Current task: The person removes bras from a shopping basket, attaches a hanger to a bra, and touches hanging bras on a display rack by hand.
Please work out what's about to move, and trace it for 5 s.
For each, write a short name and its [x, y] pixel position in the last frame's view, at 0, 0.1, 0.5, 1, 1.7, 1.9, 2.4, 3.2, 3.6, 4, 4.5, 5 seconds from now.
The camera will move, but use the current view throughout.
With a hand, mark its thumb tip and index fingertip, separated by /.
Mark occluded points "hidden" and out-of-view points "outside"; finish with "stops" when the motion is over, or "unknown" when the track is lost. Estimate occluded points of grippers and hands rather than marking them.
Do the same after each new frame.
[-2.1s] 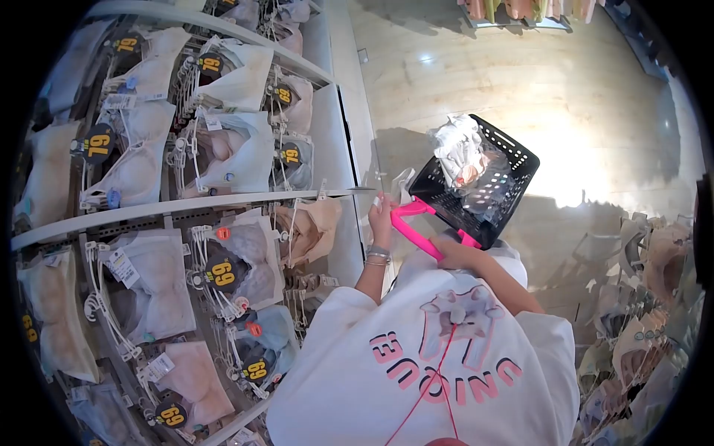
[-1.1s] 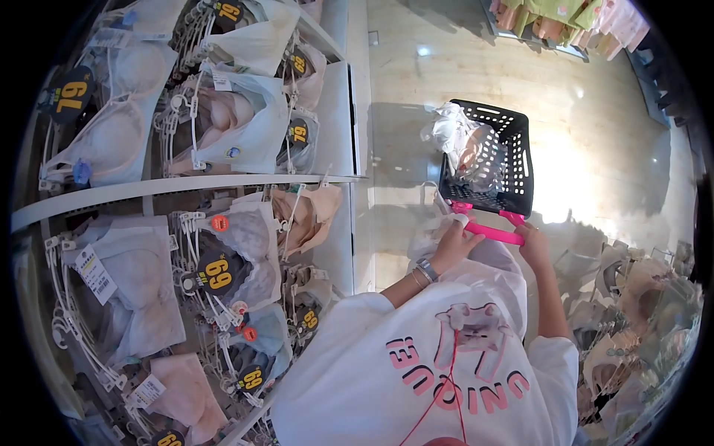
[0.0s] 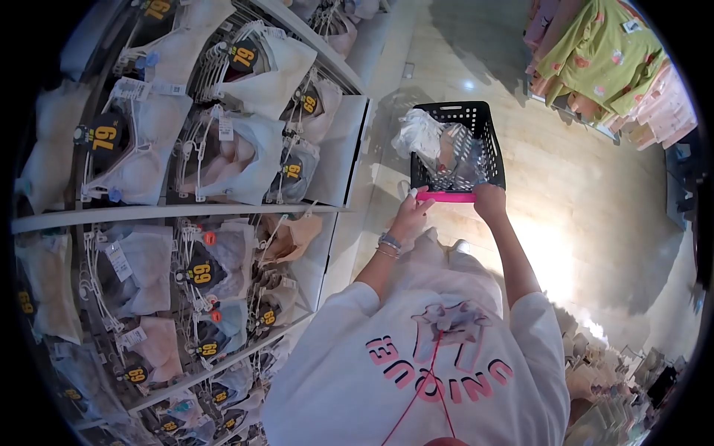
black shopping basket with pink handle: [456, 151] [453, 140] [433, 106] [425, 90] [429, 61] stops
cream white bra: [411, 234] [414, 222] [398, 178] [343, 155] [358, 122] [359, 126] [350, 132] [343, 121] [341, 121] [357, 129] [367, 108] [359, 88]
white plastic hanger: [408, 197] [407, 186] [390, 150] [353, 124] [324, 96] [319, 90] [343, 126] [339, 119] [334, 114] [346, 114] [361, 84] [359, 58]
left hand: [432, 202]/[428, 189] [431, 188]/[428, 176] [403, 141]/[401, 138] [354, 129]/[360, 126] [309, 103]/[317, 99] [299, 103]/[307, 100] [310, 129]/[312, 133] [301, 119]/[299, 123] [300, 114]/[296, 117] [329, 129]/[328, 135] [338, 106]/[339, 110] [327, 75]/[327, 76]
right hand: [482, 198]/[477, 197] [482, 186]/[477, 185] [474, 144]/[471, 144] [463, 114]/[464, 112] [395, 121]/[393, 104] [407, 126]/[410, 109] [386, 104]/[383, 104] [373, 101]/[368, 101] [369, 111]/[364, 111] [387, 118]/[383, 112] [395, 80]/[394, 78] [392, 58]/[394, 55]

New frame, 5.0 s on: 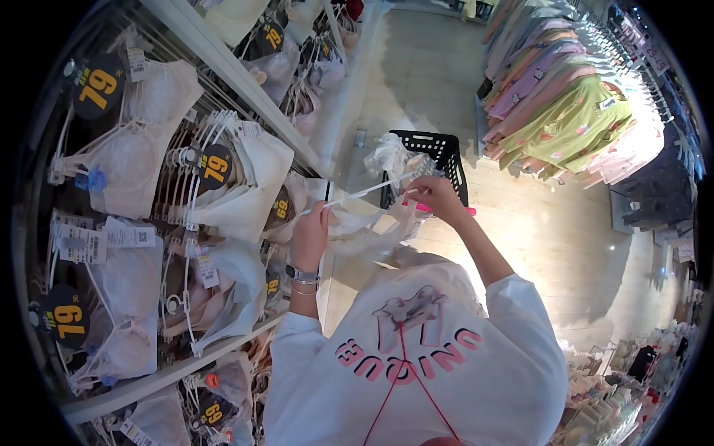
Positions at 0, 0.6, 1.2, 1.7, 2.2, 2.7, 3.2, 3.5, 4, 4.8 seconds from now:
cream white bra: [370, 233] [368, 234] [359, 236] [355, 233] [352, 232] [355, 235] [361, 231] [377, 229] [381, 227] [396, 228]
white plastic hanger: [368, 191] [357, 199] [353, 209] [359, 216] [363, 227] [357, 228] [345, 203] [365, 187] [373, 185] [394, 196]
left hand: [328, 208]/[326, 206] [323, 208]/[320, 205] [325, 212]/[314, 212] [325, 217]/[314, 213] [331, 229]/[318, 220] [325, 227]/[309, 218] [299, 206]/[295, 204] [316, 200]/[315, 203] [324, 197]/[323, 202] [350, 205]/[346, 206]
right hand: [409, 198]/[410, 191] [407, 184]/[411, 179] [407, 187]/[412, 187] [400, 198]/[404, 198] [403, 221]/[408, 221] [410, 221]/[404, 221] [409, 201]/[402, 194] [432, 185]/[422, 177] [433, 183]/[431, 171] [439, 194]/[439, 186]

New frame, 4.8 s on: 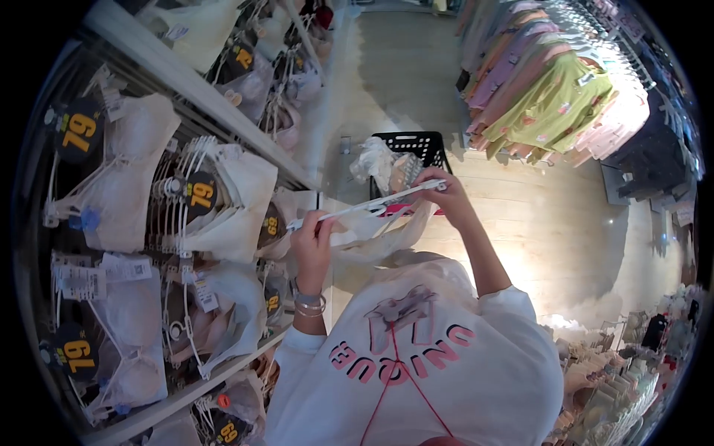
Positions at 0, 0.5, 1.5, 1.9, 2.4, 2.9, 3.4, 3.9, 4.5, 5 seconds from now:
cream white bra: [379, 234] [397, 232] [408, 222] [407, 219] [405, 218] [387, 221] [399, 216] [401, 225] [401, 215] [393, 223]
white plastic hanger: [374, 203] [392, 200] [416, 174] [426, 168] [424, 168] [399, 169] [398, 181] [409, 189] [406, 160] [420, 135]
left hand: [331, 217]/[328, 218] [340, 214]/[337, 216] [349, 214]/[344, 191] [344, 213]/[345, 199] [340, 192]/[342, 189] [330, 183]/[326, 183] [336, 178]/[331, 177] [347, 174]/[345, 178] [352, 192]/[353, 187] [315, 189]/[320, 179]
right hand: [419, 194]/[418, 187] [430, 198]/[435, 188] [454, 193]/[453, 185] [463, 186]/[463, 182] [462, 186]/[463, 181] [444, 183]/[444, 179] [448, 191]/[449, 186] [453, 197]/[453, 190] [452, 176]/[450, 177] [466, 170]/[462, 169]

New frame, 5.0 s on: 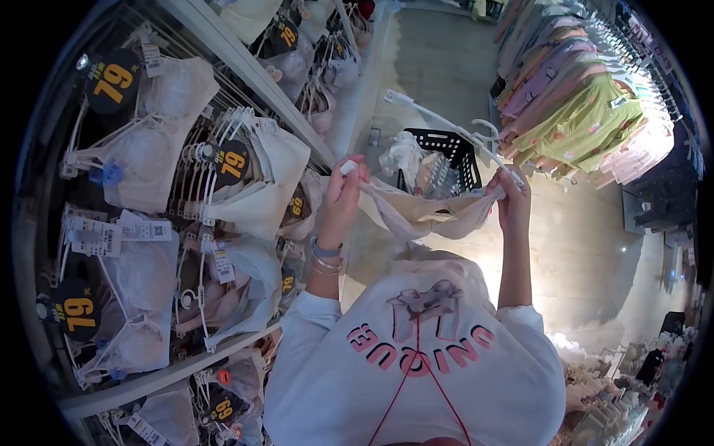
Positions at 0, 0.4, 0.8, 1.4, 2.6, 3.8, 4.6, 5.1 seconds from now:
cream white bra: [430, 214] [431, 229] [429, 253] [425, 246] [433, 230] [438, 224] [438, 238] [437, 231]
white plastic hanger: [463, 133] [461, 159] [465, 210] [443, 217] [445, 211] [443, 219] [451, 232] [445, 224]
left hand: [356, 170]/[362, 161] [374, 239]/[388, 236] [372, 299]/[377, 285] [368, 277]/[377, 266] [388, 206]/[383, 207] [388, 207]/[384, 212] [405, 233]/[401, 233] [397, 216]/[398, 219]
right hand: [503, 172]/[499, 171] [506, 188]/[502, 188] [511, 222]/[509, 222] [486, 221]/[485, 218] [483, 214]/[481, 211] [493, 218]/[492, 212] [498, 218]/[494, 209] [493, 215]/[491, 207]

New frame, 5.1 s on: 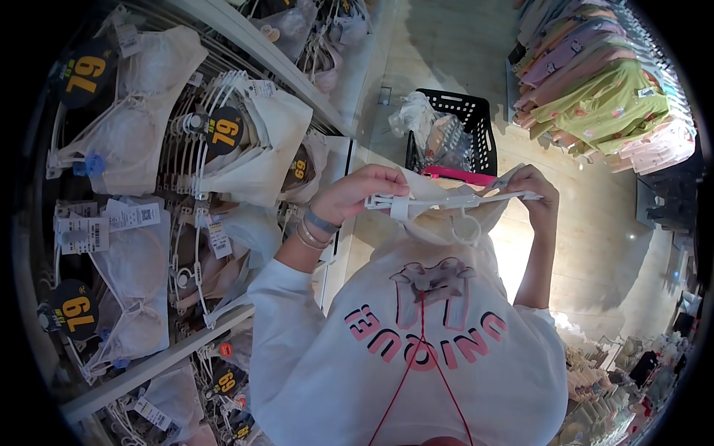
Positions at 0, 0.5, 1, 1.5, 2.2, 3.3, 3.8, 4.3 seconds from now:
cream white bra: [448, 209] [447, 210] [452, 195] [458, 155] [455, 156] [443, 155] [436, 148] [422, 158]
white plastic hanger: [457, 202] [459, 201] [450, 164] [448, 147] [446, 153] [441, 161] [432, 150] [422, 158]
left hand: [403, 189]/[404, 193] [404, 187]/[408, 190] [406, 171]/[409, 178] [411, 174]/[418, 183] [401, 183]/[410, 178] [372, 172]/[388, 169] [410, 175]/[409, 176] [418, 199]/[415, 182]
right hand: [511, 196]/[510, 187] [514, 193]/[514, 185] [495, 175]/[512, 167] [425, 188]/[419, 184] [421, 196]/[418, 188] [420, 198]/[422, 199] [423, 192]/[420, 190] [424, 188]/[416, 186]

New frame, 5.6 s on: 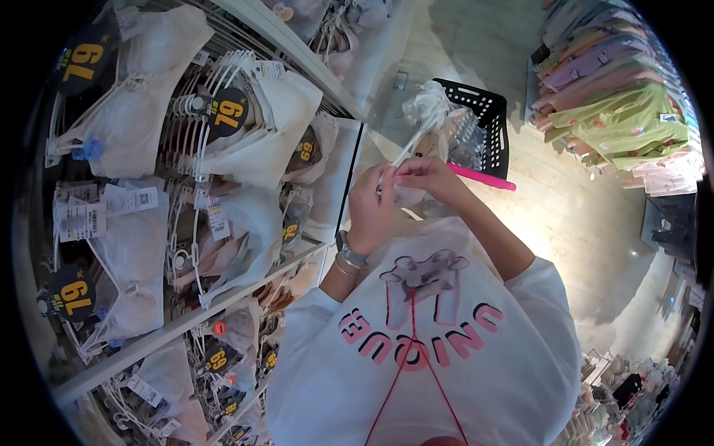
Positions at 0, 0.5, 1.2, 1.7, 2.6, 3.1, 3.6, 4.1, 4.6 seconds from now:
cream white bra: [422, 156] [398, 178] [378, 165] [355, 144] [334, 141] [329, 143] [329, 144] [326, 150] [323, 151]
white plastic hanger: [409, 147] [394, 167] [366, 156] [348, 140] hidden hidden hidden hidden hidden
left hand: [391, 173]/[391, 168] [368, 193]/[366, 188] [359, 193]/[354, 188] [306, 144]/[300, 145] [310, 156]/[307, 154] [310, 155]/[304, 153] [310, 155]/[308, 155] [310, 150]/[308, 151] [302, 163]/[294, 161]
right hand: [401, 182]/[397, 179] [429, 141]/[426, 133] [382, 134]/[382, 128] [366, 127]/[367, 125] [311, 121]/[304, 105] [311, 122]/[304, 109] [312, 128]/[303, 116] [313, 130]/[305, 120] [320, 126]/[313, 114]

